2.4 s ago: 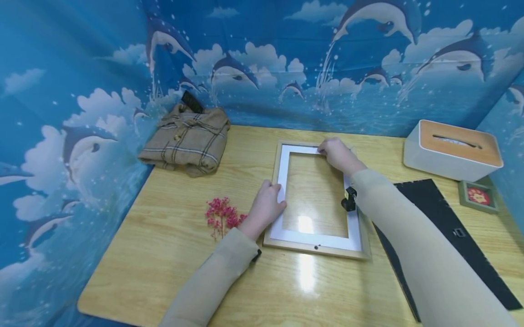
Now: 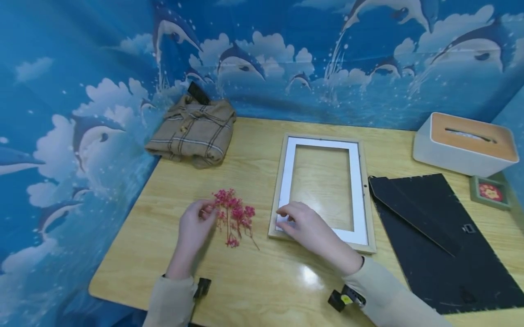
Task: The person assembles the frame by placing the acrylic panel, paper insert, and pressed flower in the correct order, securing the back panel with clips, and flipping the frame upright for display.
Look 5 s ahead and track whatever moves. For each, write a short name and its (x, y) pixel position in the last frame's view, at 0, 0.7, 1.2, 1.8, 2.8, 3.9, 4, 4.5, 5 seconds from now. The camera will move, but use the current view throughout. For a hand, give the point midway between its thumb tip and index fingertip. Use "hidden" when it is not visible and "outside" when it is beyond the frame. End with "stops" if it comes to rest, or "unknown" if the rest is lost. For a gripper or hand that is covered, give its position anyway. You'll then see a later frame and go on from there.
long-stemmed pink flower sprig: (227, 211) (227, 211) (227, 211) (227, 210) (226, 204) (269, 185) (278, 186) (309, 186) (318, 178)
left hand: (214, 207) (208, 205) (211, 201) (217, 195) (214, 187) (258, 170) (269, 169) (305, 167) (314, 159)
right hand: (278, 218) (360, 235) (365, 237) (364, 236) (362, 234) (363, 235) (363, 234) (360, 232) (359, 231)

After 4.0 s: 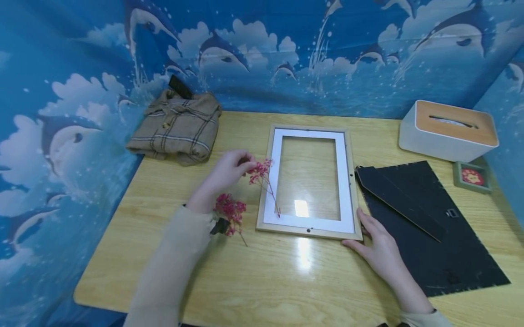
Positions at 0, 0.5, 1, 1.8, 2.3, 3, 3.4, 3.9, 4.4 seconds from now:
long-stemmed pink flower sprig: (264, 181) (297, 180) (305, 171) stops
small forked pink flower sprig: hidden hidden hidden hidden hidden hidden (217, 207) (219, 206) (228, 195)
left hand: (255, 164) (293, 160) (302, 151) (295, 144) (230, 180) (210, 203) (213, 208) (212, 206) (226, 192)

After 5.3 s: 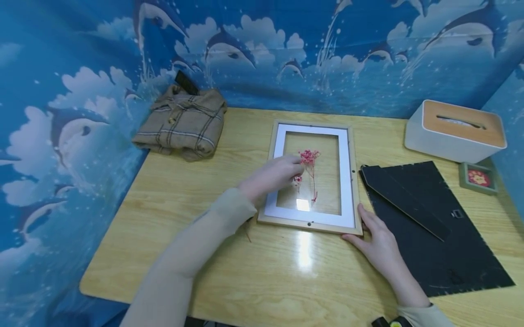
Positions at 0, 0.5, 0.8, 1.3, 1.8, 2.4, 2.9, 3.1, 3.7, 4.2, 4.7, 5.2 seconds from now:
bushy pink flower sprig: (232, 203) (232, 203) (232, 203) (232, 203) (232, 202) (239, 204) (237, 192) (246, 187) (290, 178) (317, 173) (326, 179) (323, 178)
left hand: (296, 177) (299, 179) (282, 179) (235, 189) (225, 194) (226, 197) (226, 185) (234, 179) (278, 167) (311, 163) (325, 167) (316, 165)

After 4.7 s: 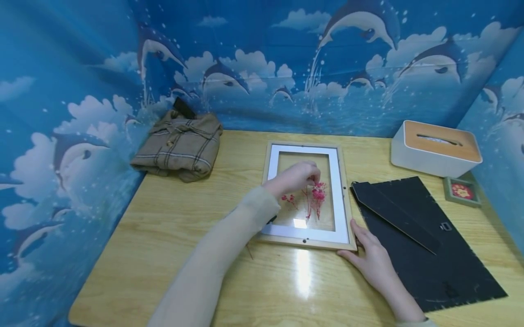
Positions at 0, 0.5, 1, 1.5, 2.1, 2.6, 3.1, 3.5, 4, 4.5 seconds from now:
tiny pink flower sprig: (229, 246) (229, 246) (229, 246) (229, 246) (230, 241) (235, 230) (265, 200) (291, 194) (283, 190) hidden
left hand: (317, 184) (308, 183) (245, 204) (221, 235) (214, 242) (219, 238) (256, 217) (285, 209) stops

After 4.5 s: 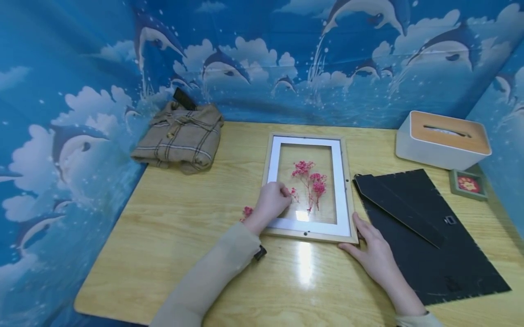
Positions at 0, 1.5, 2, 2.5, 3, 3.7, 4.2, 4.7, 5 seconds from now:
slender pink flower sprig: (246, 218) (246, 218) (246, 218) (246, 218) (247, 222) (249, 193) (285, 178) (296, 183) (296, 183)
left hand: (289, 200) (286, 205) (288, 202) (248, 213) (245, 223) (249, 196) (285, 181) (295, 184) (290, 181)

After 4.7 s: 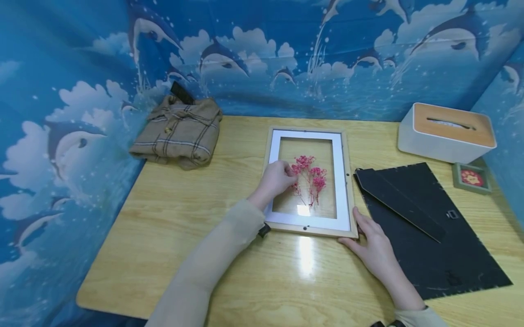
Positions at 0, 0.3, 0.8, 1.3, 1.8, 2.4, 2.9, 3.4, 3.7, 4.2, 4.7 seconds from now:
left hand: (295, 179) (290, 176) (256, 180) (249, 190) (251, 194) (259, 206) (260, 208) unknown
right hand: (347, 223) (347, 223) (348, 223) (348, 223) (348, 223) (348, 222) (360, 219) (402, 202) (404, 207) (413, 207) unknown

